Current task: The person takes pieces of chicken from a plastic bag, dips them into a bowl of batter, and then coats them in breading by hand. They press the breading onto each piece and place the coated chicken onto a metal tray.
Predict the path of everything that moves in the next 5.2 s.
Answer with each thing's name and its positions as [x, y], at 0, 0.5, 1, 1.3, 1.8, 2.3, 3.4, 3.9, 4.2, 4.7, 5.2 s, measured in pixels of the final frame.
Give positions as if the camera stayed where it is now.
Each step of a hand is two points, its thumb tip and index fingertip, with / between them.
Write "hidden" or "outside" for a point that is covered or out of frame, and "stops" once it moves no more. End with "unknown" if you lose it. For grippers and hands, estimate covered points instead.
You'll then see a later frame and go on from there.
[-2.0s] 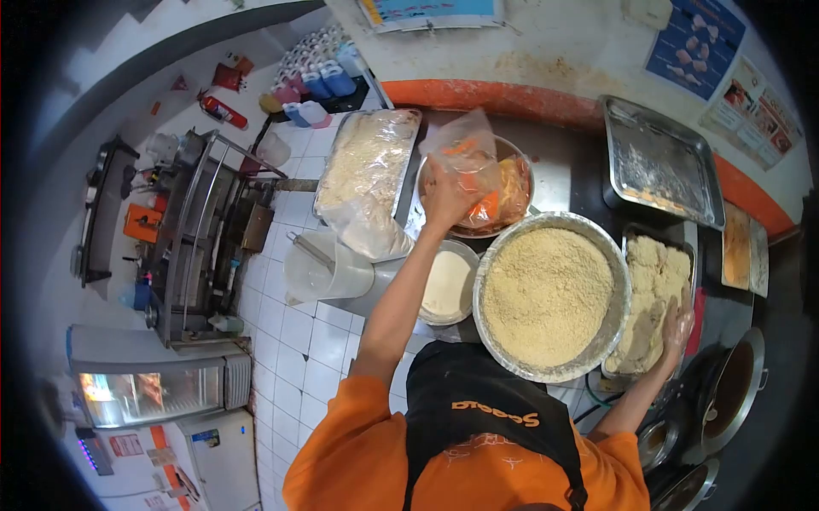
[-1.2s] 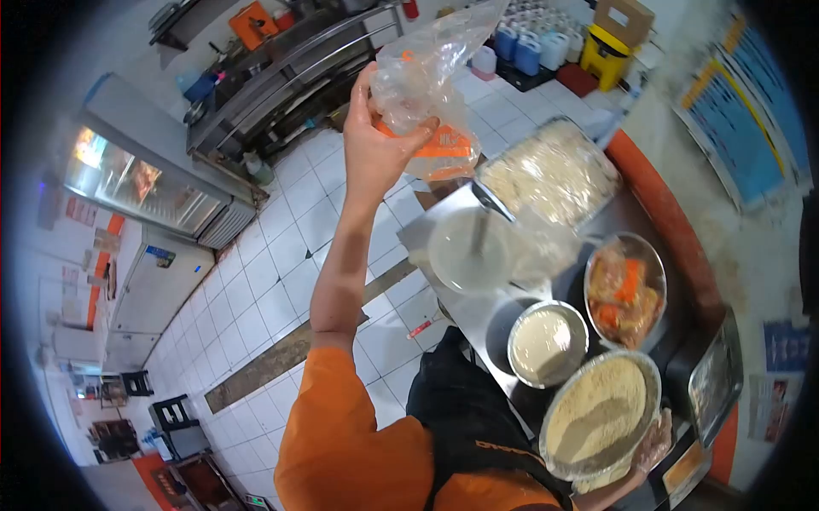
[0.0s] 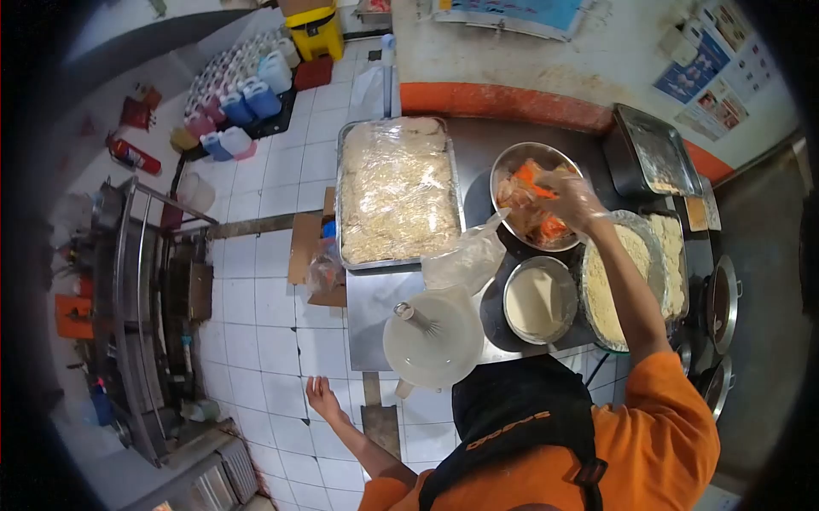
clear plastic bag of raw chicken: [531, 204] [541, 202] [527, 185] [528, 159] [542, 191] [563, 179] [727, 240] [745, 251] [688, 188] [584, 203] [587, 199]
left hand: [323, 379]/[311, 376] [299, 417]/[283, 409] [481, 391]/[458, 366] [546, 223]/[529, 196] [534, 159]/[525, 155] [553, 141]/[555, 164] [717, 268]/[702, 268] [701, 253]/[680, 269] [640, 182]/[615, 190] [546, 188]/[541, 192] [533, 197]/[525, 184]
right hand: [544, 197]/[541, 179] [527, 208]/[516, 191] [570, 149]/[568, 150] [576, 125]/[567, 128] [587, 164]/[578, 170] [581, 178]/[574, 188] [713, 259]/[693, 238] [728, 251]/[707, 253] [665, 169]/[647, 150] [676, 235]/[664, 226] [671, 290]/[665, 278]

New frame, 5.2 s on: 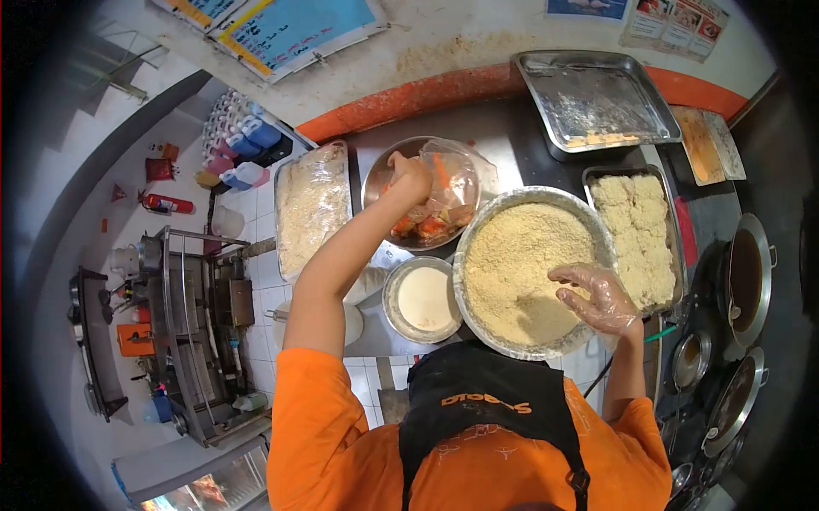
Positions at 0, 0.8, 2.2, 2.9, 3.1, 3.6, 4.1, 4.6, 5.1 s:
chicken piece: hidden hidden [382, 165] [425, 261] [424, 266] [431, 282] [409, 299] [425, 305] [422, 294]
left hand: [422, 194]/[416, 182] [391, 191]/[389, 191] [376, 150]/[377, 153] [410, 240]/[400, 236] [412, 255]/[400, 258] [424, 282]/[411, 279] [398, 300]/[399, 289] [422, 304]/[418, 299] [420, 295]/[407, 302]
right hand: [561, 294]/[556, 276] [570, 305]/[567, 288] [392, 192]/[391, 168] [420, 253]/[420, 258] [428, 244]/[424, 258] [445, 252]/[444, 255] [530, 259]/[520, 253] [533, 278]/[530, 265] [527, 281]/[516, 258]

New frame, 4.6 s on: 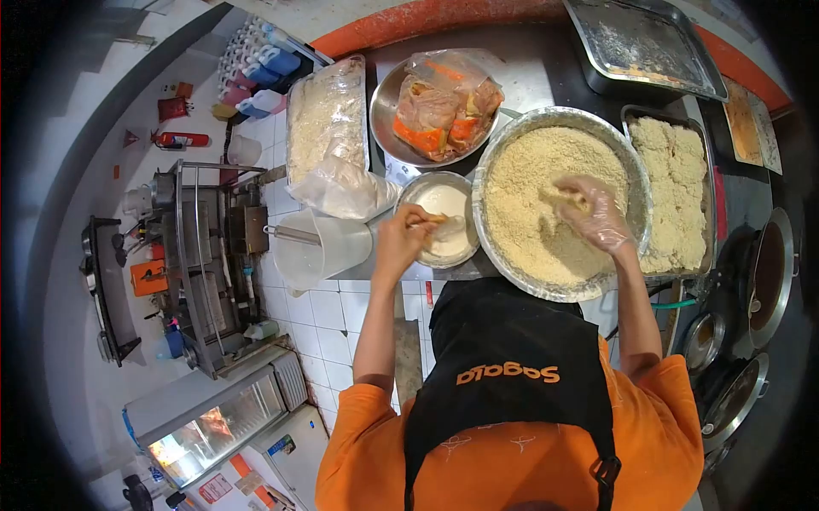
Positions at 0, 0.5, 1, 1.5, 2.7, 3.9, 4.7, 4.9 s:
chicken piece: [439, 225] [438, 215] [426, 215] [436, 217] [552, 201] [552, 193] [555, 193] [549, 197]
left hand: [436, 223]/[432, 217] [435, 214]/[420, 221] [419, 218]/[398, 223] [432, 212]/[402, 213] [427, 225]/[418, 226] [422, 229]/[414, 232] [421, 216]/[413, 220] [423, 219]/[416, 222]
right hand: [561, 206]/[559, 191] [553, 213]/[543, 185] [562, 200]/[546, 162] [528, 226]/[525, 181] [552, 215]/[562, 187] [553, 245]/[567, 232] [574, 202]/[577, 160] [564, 189]/[581, 184]

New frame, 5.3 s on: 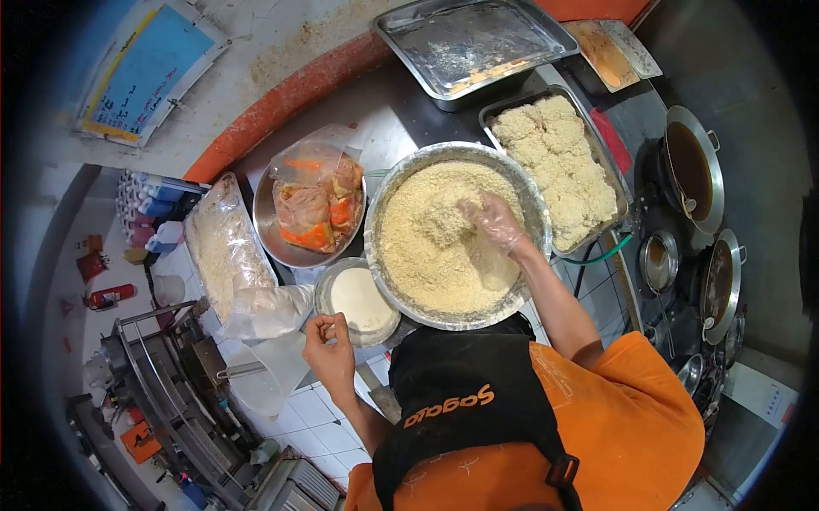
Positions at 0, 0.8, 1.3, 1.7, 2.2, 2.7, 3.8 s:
chicken piece: [449, 224] [593, 190] hidden hidden hidden hidden hidden
chicken piece: hidden hidden hidden hidden hidden [307, 210] [341, 237]
left hand: [338, 317]/[333, 321] [344, 315]/[339, 322] [302, 267]/[293, 269] [295, 198]/[296, 193] [307, 213]/[304, 207] [305, 211]/[305, 199] [332, 256]/[325, 231]
right hand: [461, 207]/[460, 197] [586, 148]/[586, 153] [566, 166]/[570, 160] [580, 180]/[587, 163] [523, 229]/[523, 203] [490, 245]/[483, 219] [345, 237]/[333, 227]

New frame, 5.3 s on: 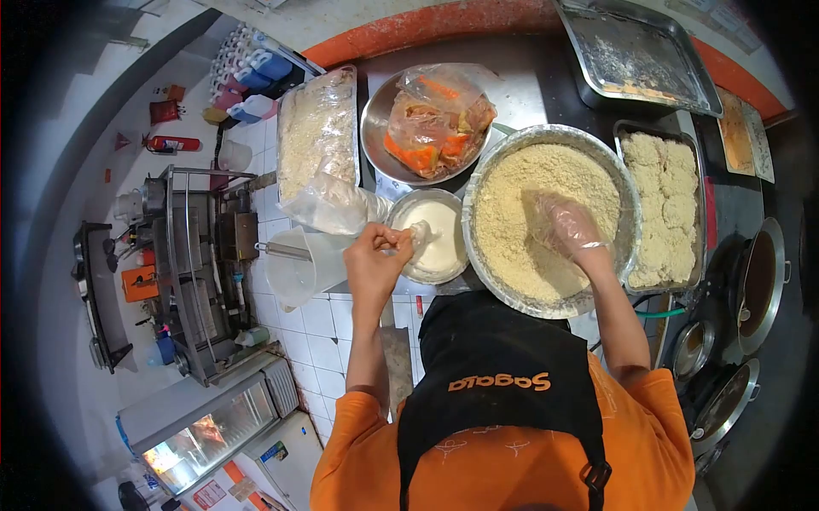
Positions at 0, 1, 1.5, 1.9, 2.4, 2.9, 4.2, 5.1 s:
chicken piece: [420, 236] [420, 241] [453, 239] [548, 207] [548, 207] [548, 207] [545, 205] [571, 202]
left hand: [408, 239]/[395, 239] [403, 242]/[387, 238] [451, 231]/[430, 221] [502, 221]/[488, 213] [433, 238]/[425, 235] [423, 246]/[414, 242] [425, 245]/[418, 241] [421, 111]/[422, 109]
right hand: [545, 221]/[543, 205] [522, 241]/[521, 183] [533, 262]/[529, 239] [551, 240]/[576, 222] [541, 237]/[556, 225] [546, 202]/[570, 188] [543, 228]/[557, 190] [593, 192]/[594, 178]

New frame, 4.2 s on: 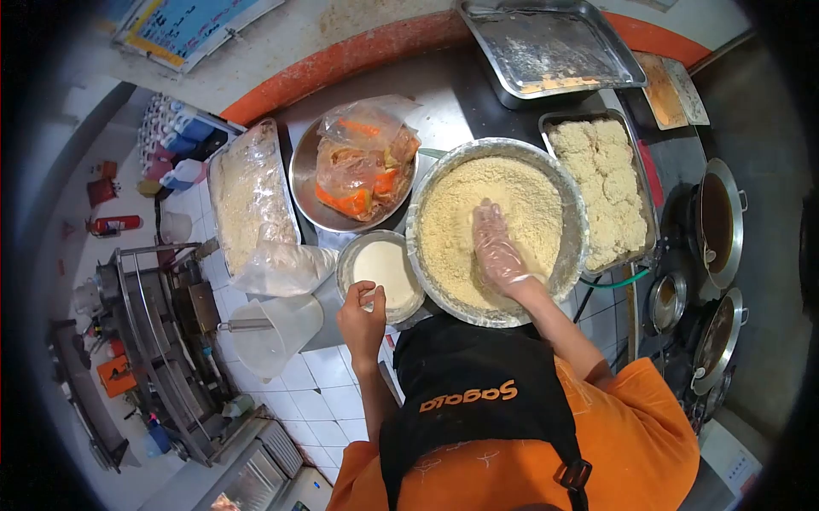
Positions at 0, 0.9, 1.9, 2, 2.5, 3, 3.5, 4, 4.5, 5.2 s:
chicken piece: [486, 220] [511, 212] [633, 211] hidden hidden hidden hidden hidden hidden hidden
chicken piece: hidden hidden [334, 178] [322, 169] [381, 227] [376, 265] [388, 261] [386, 282] [378, 275] [374, 290]
left hand: [379, 290]/[371, 287] [345, 155]/[346, 152] [319, 163]/[313, 151] [302, 162]/[298, 149] [376, 226]/[363, 204] [346, 253]/[363, 245] [370, 271]/[368, 259] [397, 287]/[393, 283] [373, 268]/[365, 270] [364, 290]/[353, 288]
right hand: [489, 242]/[495, 202] [531, 198]/[529, 181] [649, 196]/[652, 197] [645, 179]/[642, 177] [388, 238]/[380, 199] [391, 253]/[386, 235] [407, 212]/[408, 229] [490, 197]/[479, 195] [461, 256]/[441, 207] [463, 250]/[446, 196]

